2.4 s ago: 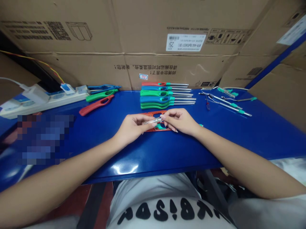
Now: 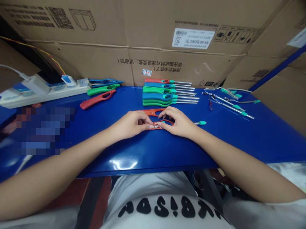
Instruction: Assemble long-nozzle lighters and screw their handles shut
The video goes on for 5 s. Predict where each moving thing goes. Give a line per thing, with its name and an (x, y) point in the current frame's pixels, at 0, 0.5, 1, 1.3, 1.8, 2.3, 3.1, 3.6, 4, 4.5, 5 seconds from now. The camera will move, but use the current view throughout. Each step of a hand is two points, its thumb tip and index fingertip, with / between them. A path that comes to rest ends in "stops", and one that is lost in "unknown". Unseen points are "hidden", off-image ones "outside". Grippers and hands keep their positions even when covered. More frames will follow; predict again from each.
red long-nozzle lighter body: (159, 127) (157, 127) (159, 127) (161, 126) (163, 126) stops
red handle cover half: (153, 112) (153, 112) (153, 112) (153, 112) (153, 112) (153, 112) (153, 112) (153, 112) (153, 112) (161, 112) (160, 114)
left hand: (156, 127)/(154, 127) (156, 127)/(155, 128) (156, 128)/(154, 127) (155, 127)/(155, 123) (155, 129)/(159, 129) (156, 129)/(160, 129) (156, 130)/(164, 128) (156, 129)/(164, 128) (156, 129)/(163, 128) (156, 124)/(161, 119) (153, 121)/(156, 113)
right hand: (158, 124)/(159, 120) (159, 124)/(160, 120) (161, 119)/(162, 118) (168, 119)/(169, 119) (172, 127)/(167, 125) (172, 126)/(168, 125) (174, 125)/(170, 126) (175, 124)/(172, 126) (173, 122)/(170, 122) (170, 115)/(169, 114) (169, 114)/(168, 110)

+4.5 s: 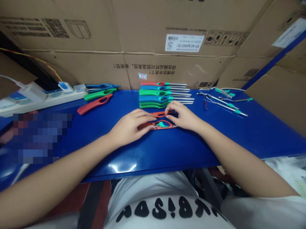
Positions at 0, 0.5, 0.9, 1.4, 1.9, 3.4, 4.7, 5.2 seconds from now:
red long-nozzle lighter body: (161, 126) (161, 127) (160, 128) (159, 127) (159, 127) (156, 117) (156, 121) (157, 119)
red handle cover half: (156, 114) (155, 117) (154, 125) (154, 126) (154, 125) (151, 115) (152, 120) (153, 120)
left hand: (153, 126)/(158, 121) (149, 123)/(152, 115) (151, 130)/(154, 123) (151, 132)/(154, 125) (151, 129)/(154, 124) (146, 119)/(146, 117) (152, 125)/(153, 118) (151, 124)/(153, 119)
right hand: (166, 116)/(166, 116) (165, 115)/(164, 112) (163, 128)/(160, 120) (164, 128)/(161, 122) (164, 128)/(161, 121) (161, 121)/(162, 120) (161, 120)/(158, 119) (164, 118)/(166, 119)

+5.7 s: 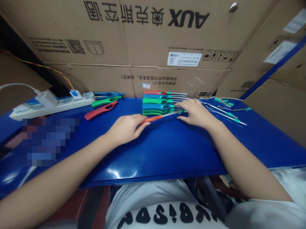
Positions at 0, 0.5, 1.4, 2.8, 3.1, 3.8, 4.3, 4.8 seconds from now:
red long-nozzle lighter body: (155, 118) (158, 123) (158, 128) (160, 122) (161, 125) (164, 129) (161, 129) (153, 128)
red handle cover half: (151, 119) (154, 123) (154, 128) (154, 122) (154, 125) (158, 127) (155, 127) (147, 126)
small red-handled screwdriver: (205, 113) (205, 113) (205, 113) hidden hidden (207, 109) (193, 89) (137, 131)
left hand: (149, 124)/(148, 123) (151, 128)/(152, 123) (152, 132)/(153, 128) (148, 127)/(146, 120) (148, 129)/(147, 125) (151, 131)/(152, 124) (146, 132)/(149, 123) (142, 130)/(147, 124)
right hand: (178, 117)/(174, 108) (168, 123)/(166, 122) (164, 128)/(167, 129) (172, 121)/(174, 121) (172, 125)/(175, 125) (206, 117)/(206, 111) (196, 85)/(194, 85) (143, 133)/(138, 131)

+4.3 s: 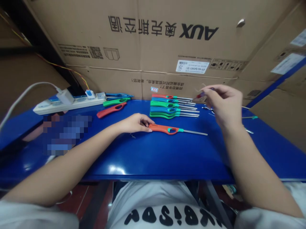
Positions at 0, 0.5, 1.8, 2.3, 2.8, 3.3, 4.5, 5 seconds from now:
red long-nozzle lighter body: (167, 130) (160, 129) (173, 132) (173, 132) (173, 132) (173, 132) (170, 132) (172, 132)
red handle cover half: (162, 128) (153, 127) (168, 132) stops
small red-handled screwdriver: (201, 95) (149, 129) (180, 112) (180, 112) (179, 113) (179, 114) (173, 117) (176, 114)
left hand: (152, 132)/(155, 125) (148, 131)/(154, 125) (163, 130)/(163, 122) (163, 127)/(161, 126) (162, 129)/(161, 127) (162, 129)/(160, 128) (165, 139)/(163, 133) (164, 133)/(163, 132)
right hand: (203, 91)/(201, 91) (152, 133)/(147, 131) (190, 98)/(184, 107) (190, 98)/(184, 106) (185, 102)/(181, 108) (185, 104)/(180, 109) (171, 116)/(166, 104) (175, 111)/(172, 99)

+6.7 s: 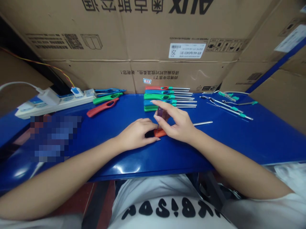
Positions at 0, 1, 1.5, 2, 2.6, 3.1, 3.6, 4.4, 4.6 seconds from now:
small red-handled screwdriver: (161, 116) (160, 121) (159, 121) (160, 121) (162, 121) (161, 120) (160, 120) stops
right hand: (158, 118)/(151, 103) (157, 118)/(149, 109) (160, 116)/(147, 106) (158, 117)/(148, 108) (155, 120)/(150, 113) (159, 115)/(151, 110) (160, 115)/(149, 110) (159, 119)/(148, 115) (157, 122)/(149, 118)

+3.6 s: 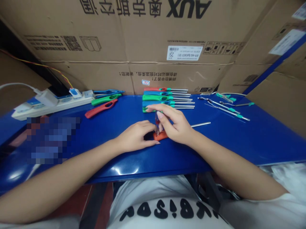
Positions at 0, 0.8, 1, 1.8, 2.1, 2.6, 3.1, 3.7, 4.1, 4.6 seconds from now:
red long-nozzle lighter body: (162, 135) (162, 136) (161, 136) (163, 135) (162, 135) (160, 135) (161, 135) (161, 135) (159, 135) (168, 128)
red handle cover half: (160, 135) (160, 136) (159, 136) (161, 135) (160, 135) (159, 135) (159, 135) (159, 135) (158, 135) (162, 129)
small red-handled screwdriver: (157, 122) (157, 123) (157, 123) (157, 123) (158, 126) hidden hidden (157, 125) (175, 105) (199, 78)
left hand: (159, 143)/(156, 137) (159, 143)/(157, 136) (158, 143)/(157, 136) (159, 143)/(156, 137) (160, 142)/(156, 137) (160, 140)/(159, 134) (159, 140)/(158, 134) (159, 140)/(158, 134) (158, 139)/(157, 135) (152, 135)/(157, 128)
right hand: (157, 116)/(147, 112) (157, 120)/(146, 116) (155, 123)/(147, 119) (159, 117)/(146, 113) (157, 119)/(150, 117) (153, 121)/(149, 117) (154, 121)/(149, 121) (155, 119)/(145, 119) (153, 124)/(145, 119) (189, 84)/(192, 73)

